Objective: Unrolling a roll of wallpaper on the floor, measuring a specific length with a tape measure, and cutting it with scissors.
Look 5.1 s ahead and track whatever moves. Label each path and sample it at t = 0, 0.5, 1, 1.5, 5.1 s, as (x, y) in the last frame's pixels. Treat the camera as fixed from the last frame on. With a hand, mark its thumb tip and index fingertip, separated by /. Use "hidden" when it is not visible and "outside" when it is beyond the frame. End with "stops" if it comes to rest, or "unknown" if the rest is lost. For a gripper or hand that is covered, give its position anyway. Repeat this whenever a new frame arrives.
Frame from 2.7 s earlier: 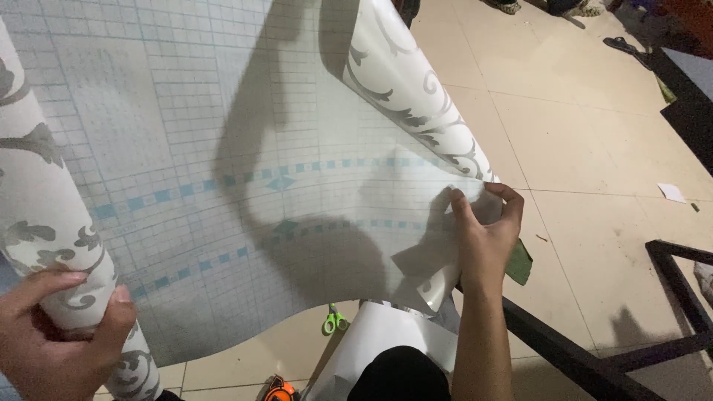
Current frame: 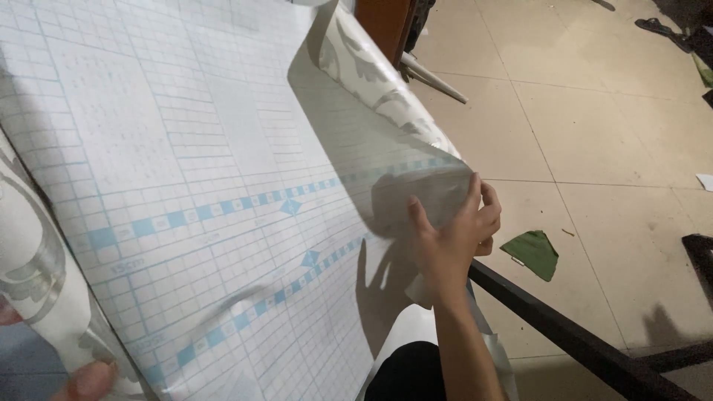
patterned wallpaper roll: (223, 212) (215, 213) (233, 205) (243, 204) (336, 227)
right hand: (408, 201)/(472, 172) (410, 209)/(430, 185) (455, 211)/(456, 187) (462, 205)/(462, 187) (587, 170)/(583, 169)

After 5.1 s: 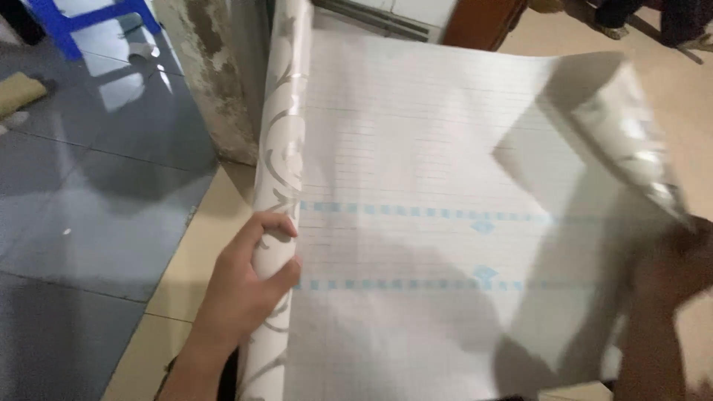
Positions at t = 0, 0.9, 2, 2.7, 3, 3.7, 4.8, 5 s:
patterned wallpaper roll: (429, 228) (367, 260) (305, 265) (292, 269) (286, 263) (276, 258) (275, 265) (279, 271)
green-handled scissors: hidden hidden (401, 317) (399, 324) (398, 327) (373, 331) (327, 380) (315, 362)
orange and black tape measure: hidden (332, 372) (332, 372) (332, 372) (332, 372) (332, 372) outside (300, 379)
left hand: (296, 269)/(293, 239) (288, 283)/(288, 261) (253, 295)/(238, 269) (263, 293)/(243, 260) (264, 289)/(238, 266) (258, 282)/(234, 261) (263, 295)/(246, 271) (269, 304)/(261, 281)
right hand: (693, 227)/(688, 226) (506, 215)/(506, 210) (409, 288)/(414, 283) (412, 331)/(419, 331) (391, 324)/(398, 314) (368, 342)/(370, 330) outside/(334, 388) (303, 392)/(299, 376)

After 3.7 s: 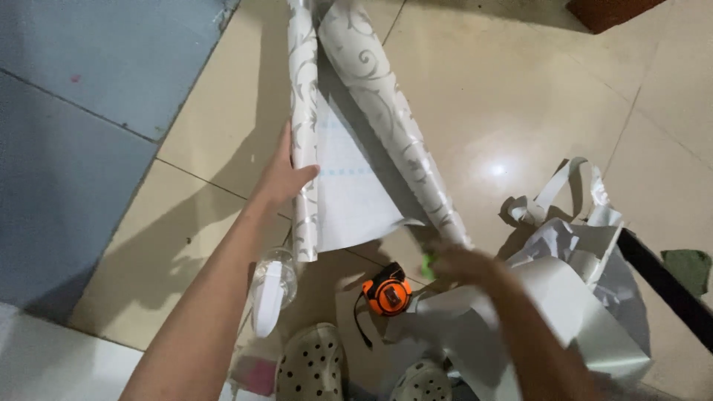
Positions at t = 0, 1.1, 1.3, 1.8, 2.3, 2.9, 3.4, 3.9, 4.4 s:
patterned wallpaper roll: (345, 139) (339, 147) (341, 157) (360, 159) (392, 167) (398, 173) (408, 177) (409, 172) (405, 173)
green-handled scissors: (428, 261) (385, 314) (384, 297) (375, 216) (434, 198) (451, 218) (465, 214) (389, 243) (316, 258)
orange and black tape measure: (388, 293) (389, 346) (364, 314) (352, 219) (427, 201) (446, 217) (467, 210) (473, 217) (473, 217)
left hand: (316, 165)/(286, 124) (317, 183)/(299, 143) (321, 195)/(313, 161) (342, 207)/(327, 195) (341, 212)/(320, 177) (341, 212)/(317, 177) (337, 213)/(317, 178) (337, 221)/(317, 181) (280, 246)/(295, 248)
right hand: (424, 273)/(421, 256) (387, 352)/(389, 322) (367, 331)/(356, 303) (342, 216)/(355, 212) (416, 210)/(437, 204) (449, 228)/(462, 215) (464, 222)/(478, 212) (379, 239)/(397, 219) (315, 275)/(318, 233)

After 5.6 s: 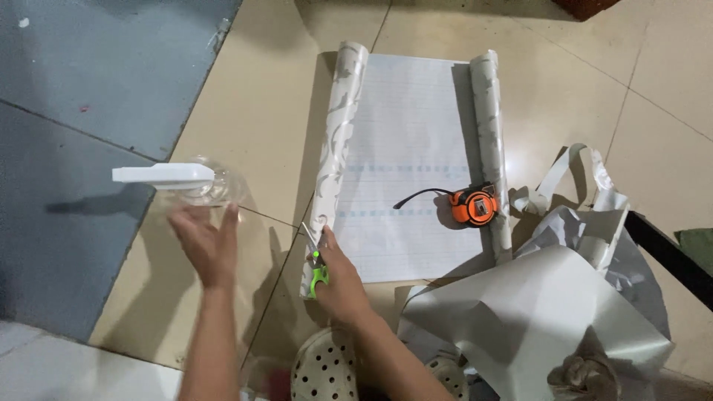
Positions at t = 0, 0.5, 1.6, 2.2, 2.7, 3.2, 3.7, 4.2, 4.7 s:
patterned wallpaper roll: (401, 167) (406, 166) (410, 174) (413, 176) (415, 173) stops
green-handled scissors: (315, 261) (323, 258) (372, 321) (357, 292) (386, 298) (353, 284) (333, 289) (363, 338) (366, 334)
left hand: (247, 210)/(202, 199) (316, 251)/(304, 236) (327, 257)/(319, 251) (327, 254)/(325, 256) (341, 260)/(334, 254) (336, 274)/(326, 243) (345, 270)/(333, 267) stops
right hand: (322, 285)/(309, 259) (329, 283)/(315, 260) (353, 335)/(357, 331) (339, 295)/(338, 293) (360, 293)/(369, 287) (336, 293)/(340, 279) (335, 312)/(332, 293) (349, 345)/(350, 340) (358, 338)/(353, 338)

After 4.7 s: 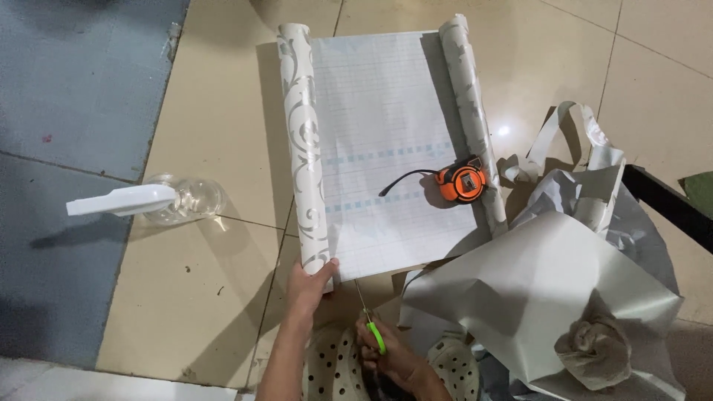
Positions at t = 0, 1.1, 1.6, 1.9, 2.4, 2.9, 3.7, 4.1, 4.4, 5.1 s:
green-handled scissors: (370, 321) (371, 299) (370, 298) (369, 298) stops
right hand: (362, 327)/(358, 328) (365, 299)/(358, 313) (362, 297)/(357, 312) stops

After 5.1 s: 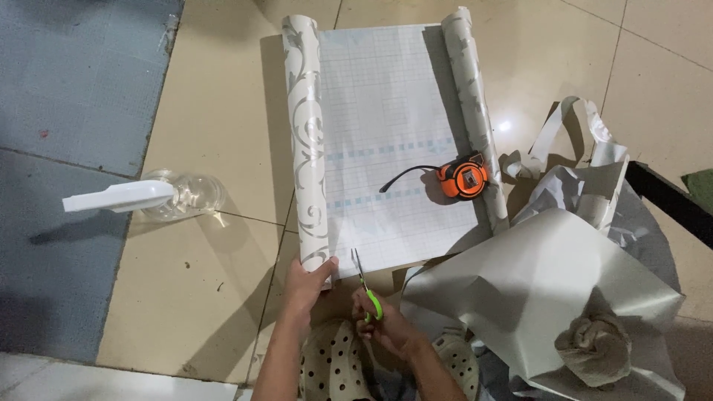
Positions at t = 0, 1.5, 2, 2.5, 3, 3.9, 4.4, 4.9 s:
patterned wallpaper roll: (383, 146) (376, 136) stops
green-handled scissors: (368, 290) (355, 274) stops
left hand: (333, 263)/(323, 260) (325, 247)/(305, 246) (328, 246)/(300, 239) (327, 245)/(302, 239) (327, 246)/(301, 240) (327, 247)/(302, 245) stops
right hand: (360, 296)/(357, 305) (346, 271)/(346, 288) (346, 273)/(343, 288) (345, 270)/(341, 287) stops

